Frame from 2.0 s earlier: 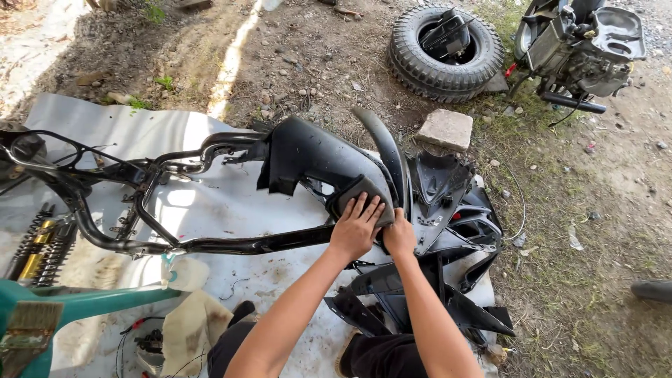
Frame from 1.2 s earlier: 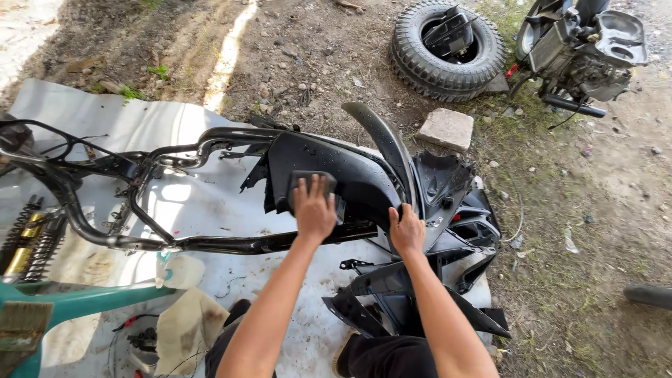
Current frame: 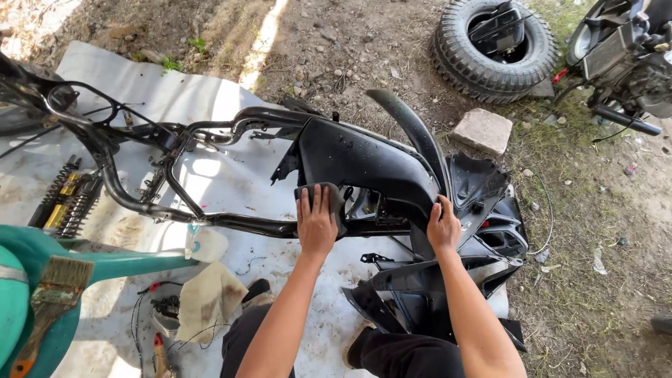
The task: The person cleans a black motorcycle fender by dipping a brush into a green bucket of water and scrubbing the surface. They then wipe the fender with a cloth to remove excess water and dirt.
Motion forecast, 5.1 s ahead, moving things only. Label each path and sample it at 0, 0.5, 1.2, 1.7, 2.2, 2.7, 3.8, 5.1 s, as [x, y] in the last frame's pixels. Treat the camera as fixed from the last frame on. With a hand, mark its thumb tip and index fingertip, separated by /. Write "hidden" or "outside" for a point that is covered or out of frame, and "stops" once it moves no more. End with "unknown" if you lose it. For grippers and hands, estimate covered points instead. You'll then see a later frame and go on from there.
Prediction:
black plastic motorcycle fender: [370, 166] [369, 169] [376, 190] [372, 186] [373, 181] [374, 183] [379, 182] [380, 183]
dark gray cloth: [321, 207] [309, 211] [330, 252] [328, 252] [317, 234] [303, 242] [299, 258] [324, 258]
left hand: [331, 212]/[324, 189] [301, 197]/[296, 197] [324, 234]/[312, 233] [335, 235]/[329, 226] [318, 219]/[312, 210] [301, 219]/[295, 213] [305, 240]/[304, 229] [323, 245]/[320, 234]
right hand: [435, 204]/[439, 197] [436, 203]/[439, 196] [400, 220]/[396, 221] [348, 206]/[349, 219] [347, 190]/[349, 196] [345, 194]/[349, 190] [347, 198]/[352, 190] [345, 202]/[347, 204]

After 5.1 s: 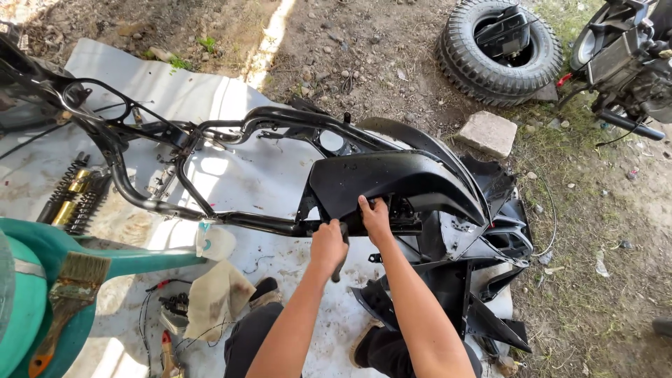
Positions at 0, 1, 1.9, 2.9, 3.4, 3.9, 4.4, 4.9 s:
dark gray cloth: [339, 250] [319, 228] [331, 263] [331, 260] [275, 205] [297, 213] [300, 206] [288, 214]
left hand: [338, 237]/[335, 226] [334, 228]/[334, 220] [340, 249]/[338, 246] [337, 231]/[329, 229] [282, 211]/[285, 200] [310, 224]/[324, 220] [297, 198]/[301, 189] [290, 208]/[282, 199]

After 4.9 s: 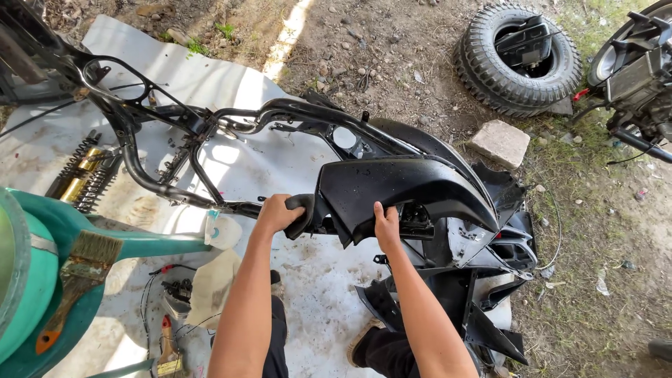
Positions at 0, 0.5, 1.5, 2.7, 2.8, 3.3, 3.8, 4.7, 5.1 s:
dark gray cloth: [298, 213] [309, 223] [319, 257] [298, 242] [298, 240] [296, 233] [295, 236] [302, 233] [301, 227]
left hand: [301, 208]/[292, 198] [315, 214]/[307, 211] [343, 222]/[336, 226] [315, 221]/[311, 217] [315, 217]/[312, 210] [311, 222]/[310, 211] [312, 227]/[312, 219] [319, 211]/[316, 207] [317, 212]/[314, 206]
right hand: [377, 202]/[376, 198] [377, 203]/[375, 202] [376, 203]/[374, 200] [376, 203]/[384, 203] [375, 203]/[384, 203] [375, 203]/[384, 205] [364, 216]/[378, 222] [363, 223]/[373, 214] [358, 225]/[363, 212]

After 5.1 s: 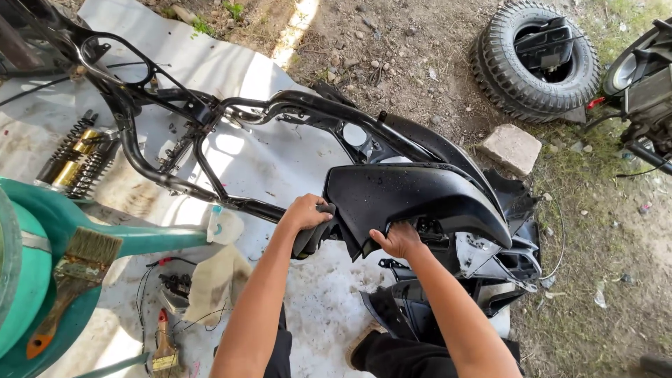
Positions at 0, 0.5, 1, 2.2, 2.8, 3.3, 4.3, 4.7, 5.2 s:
dark gray cloth: [313, 231] [313, 201] [316, 199] [304, 225] [356, 239] [348, 233] [348, 206] [360, 187] [394, 193]
left hand: [330, 217]/[327, 209] [327, 178]/[321, 172] [329, 185]/[326, 180] [338, 236]/[341, 235] [370, 242]/[370, 235] [359, 231]/[364, 212] [353, 177]/[342, 174] [370, 161]/[364, 160] [405, 170]/[396, 167]
right hand: [372, 232]/[376, 217] [373, 232]/[381, 223] [374, 235]/[380, 224] [369, 235]/[380, 219] [371, 230]/[383, 232] [369, 232]/[382, 231] [367, 230]/[380, 234] stops

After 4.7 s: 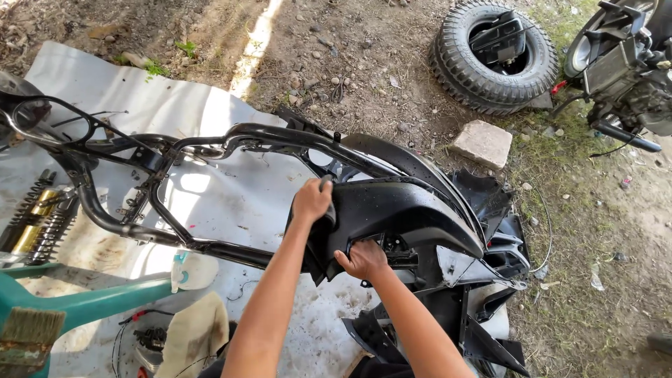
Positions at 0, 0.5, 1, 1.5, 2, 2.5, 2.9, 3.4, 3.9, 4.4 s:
black plastic motorcycle fender: [391, 208] [385, 209] [392, 209] [386, 215] [386, 213] [385, 207] [384, 211] [395, 209] [377, 212] [374, 211]
dark gray cloth: [323, 209] [358, 211] [314, 211] [349, 243] [341, 246] [333, 244] [326, 240] [323, 223] [422, 208] [409, 213]
left hand: [328, 181]/[324, 180] [364, 186]/[357, 183] [316, 189]/[310, 190] [356, 237]/[356, 211] [352, 247]/[339, 226] [335, 223]/[323, 208] [329, 217]/[319, 205] [333, 187]/[333, 184] [444, 219]/[442, 206] [428, 207]/[426, 195]
right hand: [336, 251]/[352, 255] [337, 254]/[350, 256] [336, 254]/[345, 251] [341, 270]/[347, 247] [351, 275]/[349, 248] [335, 270]/[346, 262] [337, 269]/[342, 259] [332, 267]/[348, 255] [325, 272]/[326, 261] [324, 270]/[330, 250]

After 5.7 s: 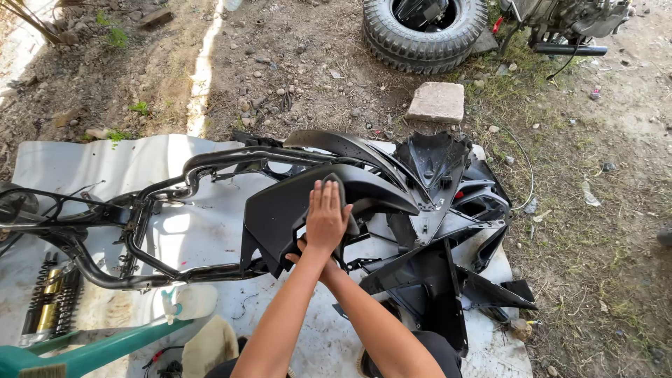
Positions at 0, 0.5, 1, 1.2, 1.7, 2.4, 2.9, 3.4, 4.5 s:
dark gray cloth: [334, 202] [393, 215] [318, 216] [324, 224] [277, 239] [295, 231] [260, 246] [185, 321] [163, 332]
left hand: [349, 203]/[333, 183] [411, 225]/[425, 209] [326, 225]/[316, 202] [314, 221]/[301, 203] [255, 233]/[255, 226] [283, 217]/[273, 207] [240, 238]/[228, 230] [149, 315]/[141, 312] [134, 339]/[116, 329]
right hand: [286, 259]/[300, 247] [287, 255]/[302, 250] [290, 249]/[302, 226] [297, 251]/[307, 222] [299, 246]/[306, 240] [307, 240]/[299, 232] [266, 249]/[274, 231] [191, 311]/[192, 293] [199, 322]/[188, 311]

